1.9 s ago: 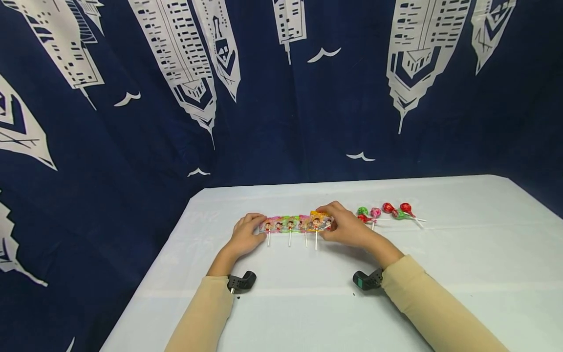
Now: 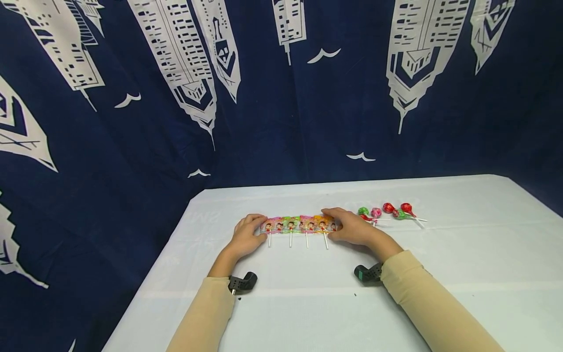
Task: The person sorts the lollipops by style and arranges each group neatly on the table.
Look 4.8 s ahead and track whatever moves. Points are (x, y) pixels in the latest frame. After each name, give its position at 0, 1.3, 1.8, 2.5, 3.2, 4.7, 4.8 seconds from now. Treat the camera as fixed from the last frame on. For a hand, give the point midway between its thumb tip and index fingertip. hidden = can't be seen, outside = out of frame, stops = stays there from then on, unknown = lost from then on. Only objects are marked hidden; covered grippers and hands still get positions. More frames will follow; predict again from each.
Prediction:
right hand: (330, 223) (332, 229) (332, 223) (347, 198) (368, 196) (370, 206) (370, 206)

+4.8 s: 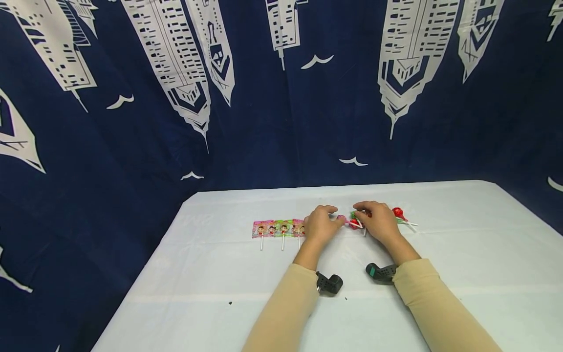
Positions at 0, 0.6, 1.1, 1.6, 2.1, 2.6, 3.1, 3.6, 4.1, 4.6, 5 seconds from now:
pink ball lollipop: (343, 220) (343, 221) (343, 221) (342, 220) (340, 219) (334, 212) (336, 211) (325, 230) (306, 237) (284, 247) (265, 254)
left hand: (347, 214) (348, 218) (346, 218) (346, 217) (345, 216) (338, 207) (340, 207) (331, 226) (312, 231) (290, 242) (272, 249)

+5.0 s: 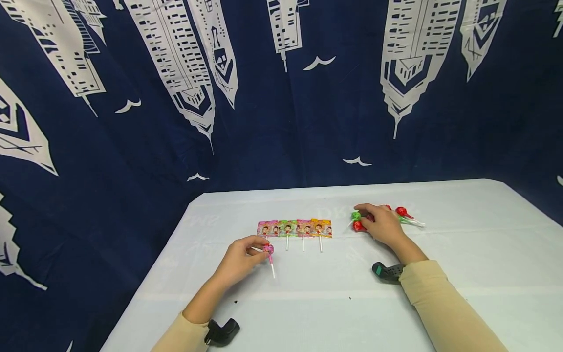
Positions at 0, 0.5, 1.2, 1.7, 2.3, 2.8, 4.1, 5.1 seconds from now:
pink ball lollipop: (269, 253) (259, 260) stops
green ball lollipop: (355, 217) (354, 216) (352, 218) (351, 219) (353, 212) (347, 203) (289, 229) (269, 260)
left hand: (276, 249) (266, 257) stops
right hand: (365, 213) (361, 214) (361, 214) (360, 216) (362, 209) (356, 198) (294, 223) (273, 254)

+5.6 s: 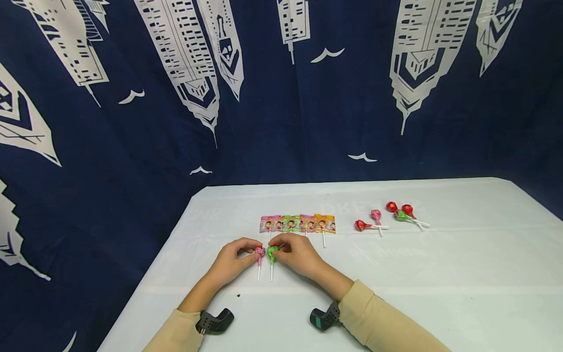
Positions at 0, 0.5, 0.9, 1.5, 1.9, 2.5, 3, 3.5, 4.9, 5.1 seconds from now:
right hand: (277, 250) (276, 252) (277, 251) (285, 234) (303, 219) (335, 209) (361, 214) (362, 223) (359, 222) (357, 222)

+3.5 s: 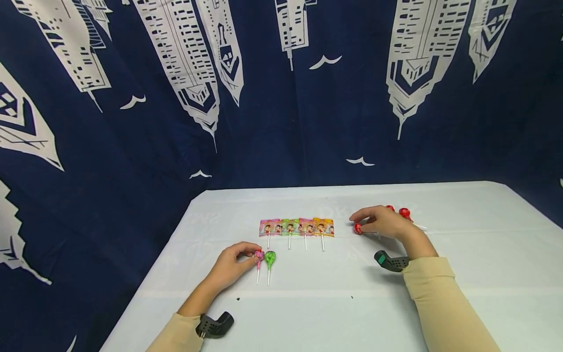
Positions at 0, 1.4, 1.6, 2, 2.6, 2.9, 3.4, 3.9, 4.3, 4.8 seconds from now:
red ball lollipop: (359, 229) (356, 224) (354, 224) (347, 227) (338, 228) (333, 231) (327, 235) (319, 240) (313, 243) (305, 247)
right hand: (360, 225) (358, 225) (355, 225) (349, 226) (340, 228) (336, 231) (328, 235) (321, 240) (313, 242) (307, 246)

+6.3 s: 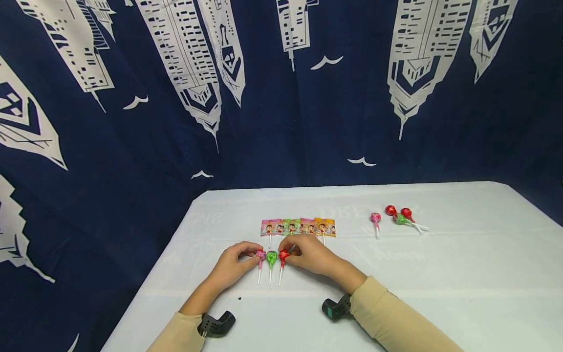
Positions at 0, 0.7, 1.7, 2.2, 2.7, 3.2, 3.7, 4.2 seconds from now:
right hand: (288, 257) (287, 257) (299, 236) (313, 220) (330, 207) (345, 202) (356, 201) (369, 203)

